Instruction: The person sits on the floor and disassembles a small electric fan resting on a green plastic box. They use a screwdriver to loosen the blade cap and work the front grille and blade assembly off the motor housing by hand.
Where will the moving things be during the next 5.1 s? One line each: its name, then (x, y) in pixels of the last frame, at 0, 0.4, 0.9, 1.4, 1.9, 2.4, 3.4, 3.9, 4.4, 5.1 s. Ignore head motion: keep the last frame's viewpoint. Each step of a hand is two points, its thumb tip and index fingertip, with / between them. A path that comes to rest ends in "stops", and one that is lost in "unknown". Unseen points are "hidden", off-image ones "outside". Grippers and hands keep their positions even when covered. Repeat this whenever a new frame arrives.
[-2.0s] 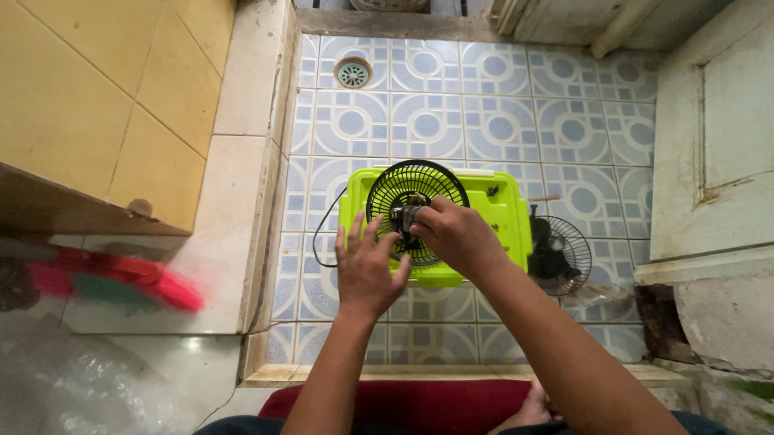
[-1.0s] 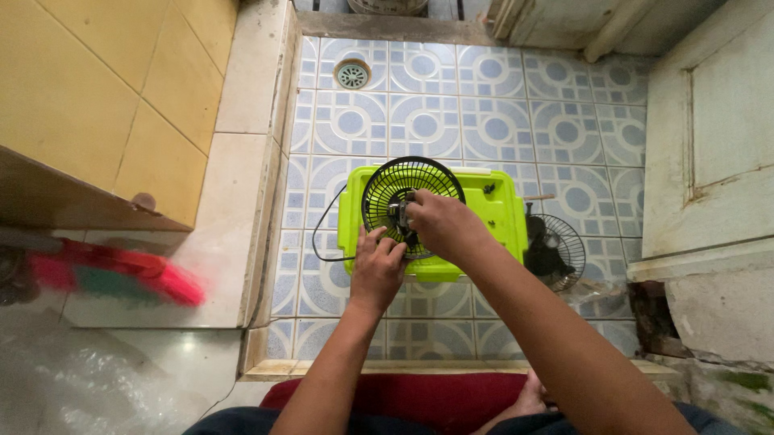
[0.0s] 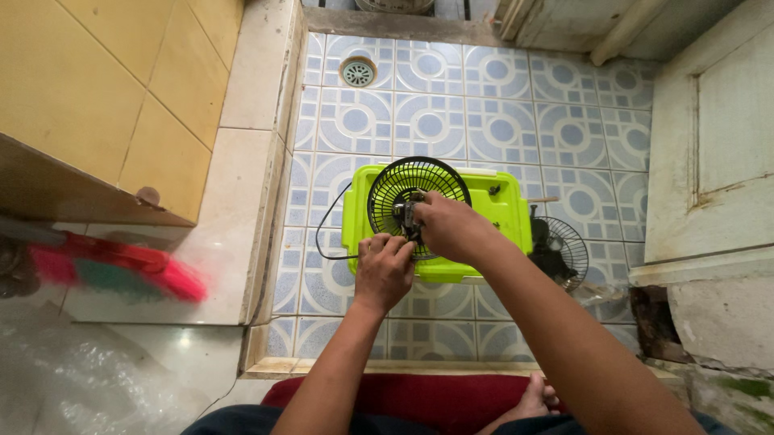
right hand: (425, 226)/(421, 223) (425, 227)/(424, 225) (425, 230)/(425, 226) (423, 229)/(427, 226) (423, 229)/(426, 225) (423, 232)/(422, 228) (421, 231)/(429, 226) (409, 226)/(418, 221) (420, 227)/(417, 221) (418, 226)/(414, 224)

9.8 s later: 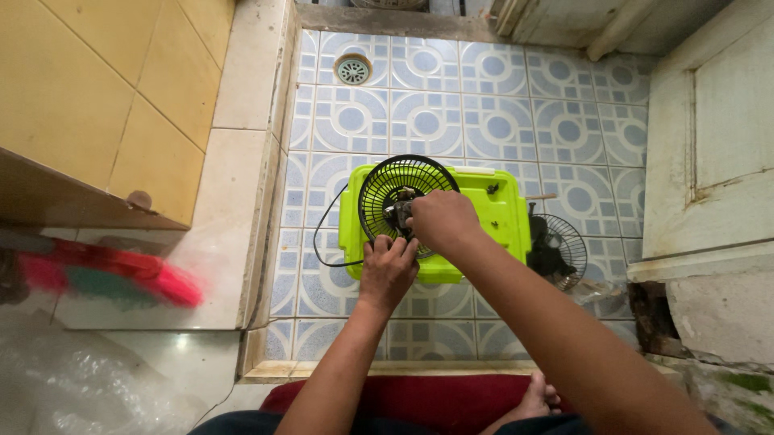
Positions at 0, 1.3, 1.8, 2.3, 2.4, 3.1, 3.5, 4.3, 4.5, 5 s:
black-handled screwdriver: hidden (458, 226) (522, 271) (510, 255) (507, 252) (468, 257) (459, 255) (417, 269) (422, 268) hidden
left hand: (418, 251)/(422, 230) (416, 255)/(422, 230) (466, 266)/(461, 265) (481, 254)/(480, 260) (480, 252)/(480, 257) (433, 239)/(413, 229) (431, 239)/(409, 229) (399, 255)/(378, 242) (402, 257)/(385, 239) (379, 234)/(366, 234)
right hand: (411, 223)/(422, 220) (444, 216)/(441, 216) (516, 256)/(504, 253) (504, 241)/(493, 238) (503, 240)/(491, 236) (465, 264)/(459, 254) (460, 262)/(450, 250) (428, 286)/(406, 255) (430, 280)/(412, 249) (443, 252)/(426, 233)

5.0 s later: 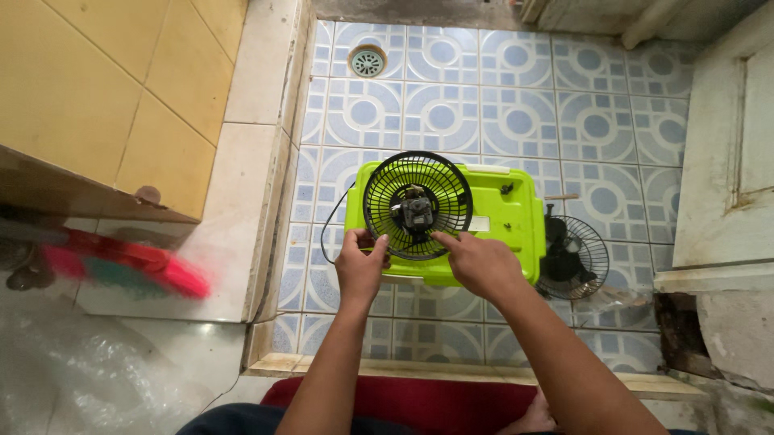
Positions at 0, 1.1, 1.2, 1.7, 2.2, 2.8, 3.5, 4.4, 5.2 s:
right hand: (452, 252)/(436, 232) (453, 242)/(444, 242) (450, 241)/(448, 247) (462, 239)/(450, 229) (460, 236)/(453, 228) (447, 233)/(444, 230) (444, 232)/(460, 234) (457, 238)/(472, 235) (435, 232)/(439, 225)

